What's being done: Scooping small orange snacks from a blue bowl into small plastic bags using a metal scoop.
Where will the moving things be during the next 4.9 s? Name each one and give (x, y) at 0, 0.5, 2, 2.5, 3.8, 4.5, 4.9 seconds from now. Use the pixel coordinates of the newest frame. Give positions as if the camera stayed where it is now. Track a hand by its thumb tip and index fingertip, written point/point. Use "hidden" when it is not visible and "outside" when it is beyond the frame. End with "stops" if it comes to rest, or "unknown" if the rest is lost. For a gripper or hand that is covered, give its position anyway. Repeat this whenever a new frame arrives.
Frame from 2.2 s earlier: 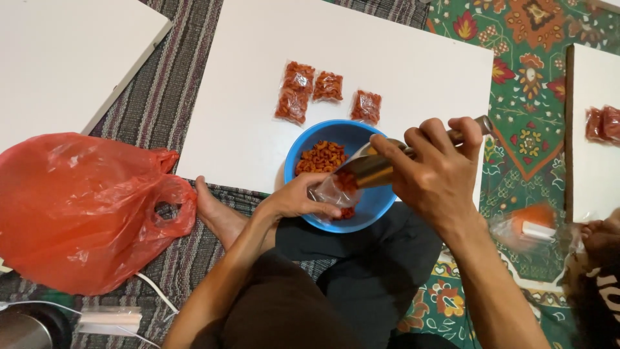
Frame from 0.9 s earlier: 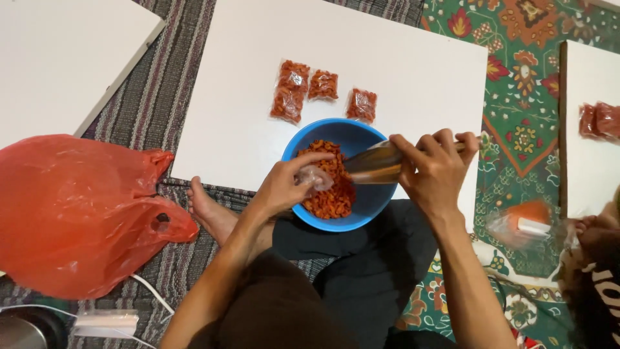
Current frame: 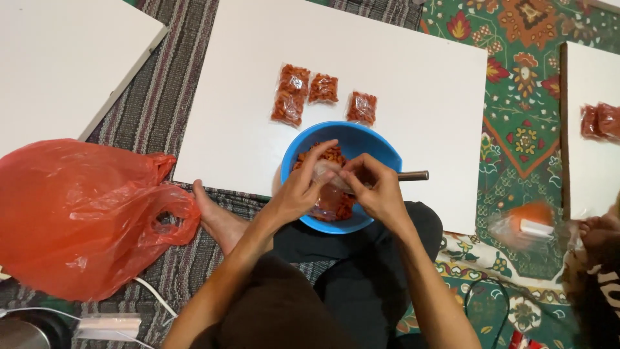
metal scoop: (384, 177) (384, 177) (373, 170) (370, 174) (403, 161) (373, 173) (381, 165)
small clear plastic bag: (329, 189) (328, 187) (305, 169) (304, 165) (332, 191) (324, 172) (347, 176)
left hand: (336, 173)/(338, 142) (320, 185)/(324, 182) (311, 179)/(310, 174) (314, 177)/(313, 174) (329, 204)/(338, 184) (321, 176)/(327, 169) (341, 193)/(346, 168)
right hand: (340, 177)/(343, 173) (341, 182)/(345, 164) (379, 169)/(376, 155) (374, 168)/(370, 162) (409, 132)/(406, 132) (368, 191)/(373, 155) (347, 177)/(359, 179)

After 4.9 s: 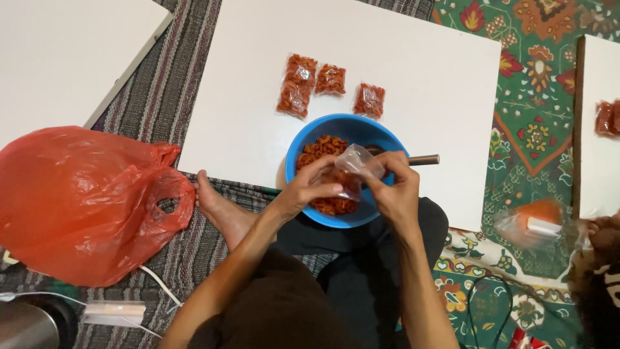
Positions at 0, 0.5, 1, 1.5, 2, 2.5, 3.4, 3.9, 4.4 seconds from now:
small clear plastic bag: (351, 173) (349, 178) (341, 166) (334, 174) (344, 171) (351, 176) (355, 177) (356, 186) (356, 182)
left hand: (344, 190)/(350, 164) (349, 189)/(344, 171) (342, 183)/(342, 165) (345, 184)/(339, 168) (342, 187)/(339, 166) (342, 182)/(340, 172) (337, 182)/(337, 175) (337, 182)/(342, 169) (344, 196)/(342, 175)
right hand: (351, 174)/(363, 176) (356, 181)/(357, 167) (341, 188)/(348, 179) (339, 197)/(347, 177) (337, 196)/(353, 180) (340, 197)/(350, 178) (345, 194)/(352, 179) (342, 195)/(353, 172) (343, 191)/(354, 182)

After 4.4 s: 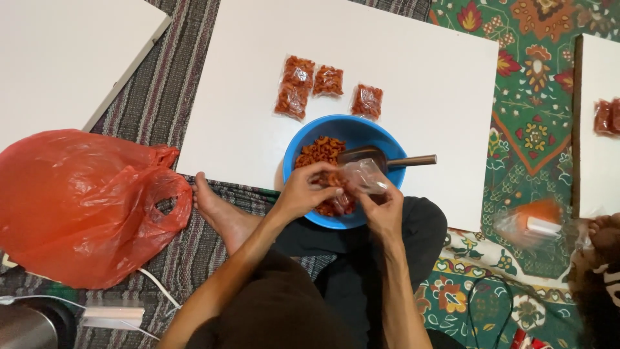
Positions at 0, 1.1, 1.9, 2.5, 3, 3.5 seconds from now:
small clear plastic bag: (356, 180) (359, 177) (333, 186) (336, 193) (337, 205) (301, 170)
left hand: (344, 195)/(342, 173) (340, 172)/(337, 161) (325, 167)/(324, 167) (345, 222)/(355, 174) (344, 211)/(333, 213) (306, 183)/(312, 174)
right hand: (343, 189)/(354, 180) (358, 184)/(365, 184) (337, 192)/(349, 206) (356, 199)/(363, 217) (353, 205)/(341, 197) (387, 158)/(390, 135)

